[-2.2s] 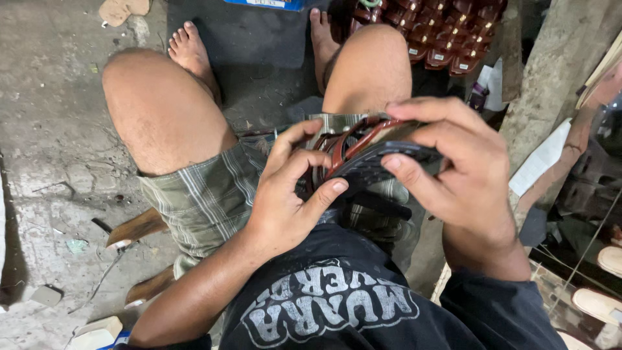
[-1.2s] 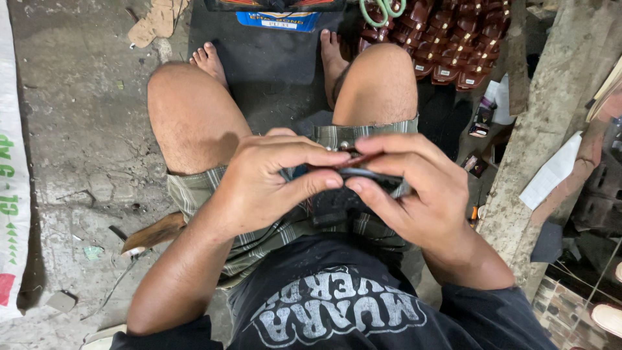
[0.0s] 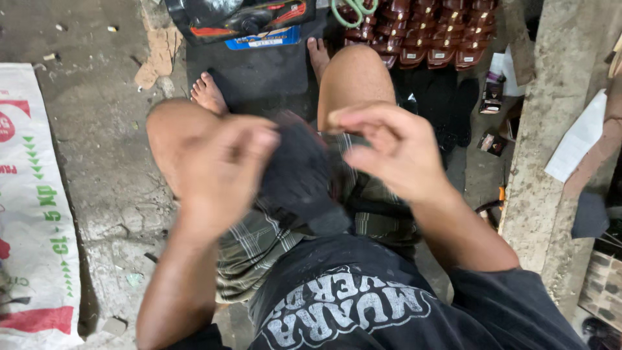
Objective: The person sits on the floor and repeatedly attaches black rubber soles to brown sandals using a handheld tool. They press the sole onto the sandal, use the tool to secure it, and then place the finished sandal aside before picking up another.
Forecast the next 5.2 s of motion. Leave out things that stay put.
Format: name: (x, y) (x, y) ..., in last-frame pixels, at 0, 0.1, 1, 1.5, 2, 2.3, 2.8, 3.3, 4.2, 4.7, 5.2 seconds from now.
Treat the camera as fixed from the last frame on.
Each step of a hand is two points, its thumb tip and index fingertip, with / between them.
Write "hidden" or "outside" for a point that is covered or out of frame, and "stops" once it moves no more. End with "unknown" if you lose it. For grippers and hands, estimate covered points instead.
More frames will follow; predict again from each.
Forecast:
brown strapped sandal with black sole: (299, 175) (294, 165) (302, 147) (316, 145) (331, 145) (331, 143) (331, 142) (327, 143) (367, 158) (313, 143) (303, 152)
left hand: (266, 134)/(264, 130) (204, 121)/(193, 102) (345, 157)/(349, 140) (351, 152)/(344, 146) (349, 155)/(342, 147) (346, 150)/(337, 141) (355, 149)/(347, 142) (354, 149)/(344, 141) (353, 240)/(334, 189) (286, 184)/(259, 152) (291, 174)/(274, 163)
right hand: (351, 153)/(345, 115) (393, 234)/(366, 171) (351, 150)/(358, 127) (367, 159)/(368, 134) (390, 156)/(379, 134) (391, 151)/(377, 130) (377, 149)/(381, 127) (399, 150)/(391, 128) (383, 244)/(372, 191) (320, 159)/(318, 131) (310, 175)/(308, 159)

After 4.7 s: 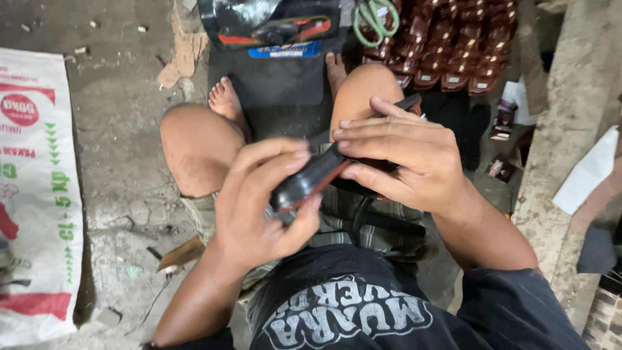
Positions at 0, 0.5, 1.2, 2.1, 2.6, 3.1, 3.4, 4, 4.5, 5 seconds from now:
brown strapped sandal with black sole: (340, 157) (329, 164) (332, 96) (306, 184) (306, 194) (297, 205) (287, 202) (294, 209) stops
small black-handled hammer: (384, 222) (384, 222) (384, 222) (384, 222) (384, 222) (384, 222) (384, 222) (382, 233) (356, 254) (355, 237)
left hand: (310, 193)/(291, 161) (315, 185)/(302, 173) (328, 196)/(306, 168) (278, 214)/(290, 168) (298, 190)/(298, 155) (279, 168)/(283, 145) (312, 218)/(268, 137) (307, 259)/(283, 158) (317, 254)/(284, 161) (313, 251)/(285, 165)
right hand: (344, 172)/(345, 146) (332, 187)/(333, 172) (355, 164)/(352, 126) (324, 215)/(323, 194) (320, 231)/(320, 203) (322, 232)/(317, 211) (328, 271)/(323, 214) (368, 247)/(362, 227) (338, 258)/(338, 251) (336, 249)/(333, 242)

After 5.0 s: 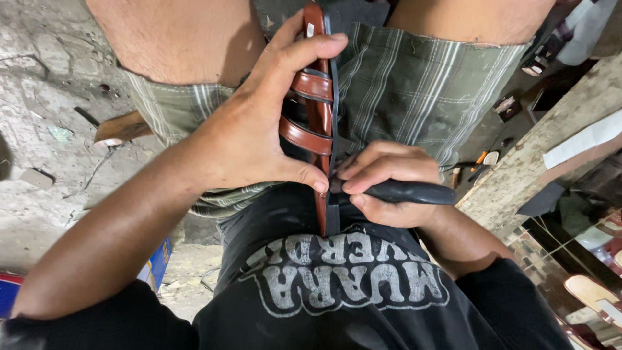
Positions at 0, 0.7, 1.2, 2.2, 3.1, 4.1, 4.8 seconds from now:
brown strapped sandal with black sole: (314, 122) (319, 126) (321, 125) (344, 97) (363, 131) (369, 151) (325, 182)
small black-handled hammer: (394, 191) (420, 156) (425, 152) (482, 136) (544, 192) (548, 242) (441, 231)
left hand: (321, 191)/(332, 48) (330, 163)/(351, 51) (340, 166)/(343, 28) (367, 126)/(375, 3) (386, 156)/(397, 86) (386, 207)/(437, 112) (349, 234)/(351, 204)
right hand: (351, 195)/(352, 185) (360, 173)/(357, 159) (370, 167)/(369, 153) (414, 147)/(417, 128) (427, 171)/(430, 161) (427, 209)/(431, 196) (387, 235)/(389, 227)

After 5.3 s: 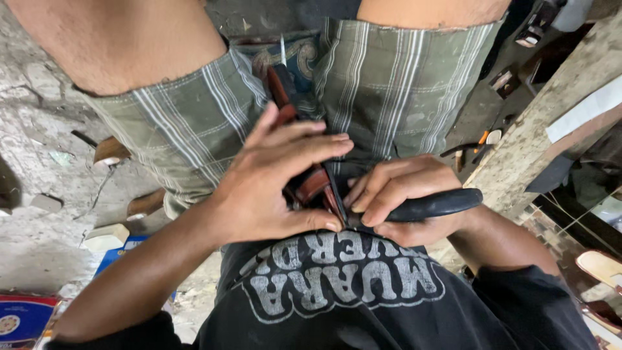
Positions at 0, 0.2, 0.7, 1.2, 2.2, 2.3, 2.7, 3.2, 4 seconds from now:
brown strapped sandal with black sole: (309, 165) (310, 164) (314, 155) (321, 122) (302, 129) (307, 130) (317, 126) stops
small black-handled hammer: (413, 209) (401, 202) (401, 196) (409, 207) (395, 186) (394, 192) (399, 198) (406, 191) (404, 173)
left hand: (336, 231)/(342, 149) (332, 235)/(346, 140) (338, 227)/(360, 137) (340, 155)/(267, 15) (321, 213)/(320, 118) (322, 215)/(326, 118) (336, 214)/(338, 124) (329, 213)/(344, 149) (329, 186)/(317, 89)
right hand: (372, 226)/(372, 219) (364, 216)/(361, 208) (368, 220)/(361, 210) (366, 189)/(394, 176) (369, 195)/(368, 185) (366, 204)/(364, 195) (364, 210)/(364, 203) (369, 206)/(369, 196) (369, 189)/(368, 175)

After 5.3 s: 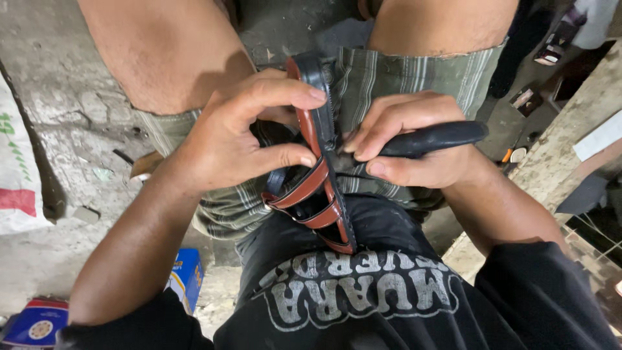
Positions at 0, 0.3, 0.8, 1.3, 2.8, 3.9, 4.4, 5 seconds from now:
brown strapped sandal with black sole: (313, 160) (314, 162) (319, 163) (382, 103) (428, 17) hidden hidden hidden
small black-handled hammer: (408, 145) (404, 142) (416, 154) hidden hidden (408, 202) stops
left hand: (311, 161)/(312, 99) (314, 158)/(320, 100) (323, 158)/(326, 99) (466, 141)/outside outside (407, 13)/outside outside outside
right hand: (371, 168)/(365, 155) (362, 163)/(360, 148) (366, 169)/(360, 154) (494, 153)/(495, 131) (412, 128)/(395, 102) unknown

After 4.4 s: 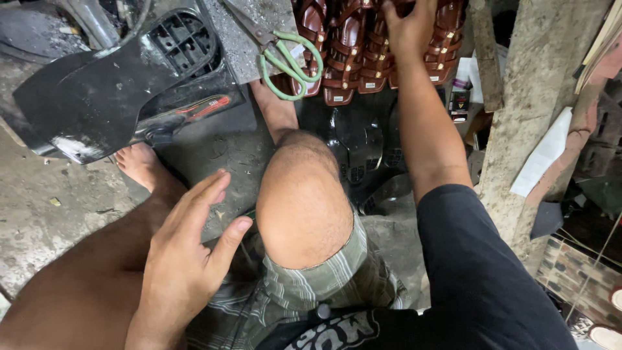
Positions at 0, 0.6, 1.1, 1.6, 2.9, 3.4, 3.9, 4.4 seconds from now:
black rubber sole: (112, 83) (121, 59) (125, 84) outside (102, 47) outside outside (247, 213)
left hand: (247, 221)/(223, 176) (121, 135)/(43, 64) (111, 151)/(81, 116) (20, 112)/outside (83, 133)/(11, 98) (21, 79)/outside (3, 94)/outside (220, 249)/(227, 238)

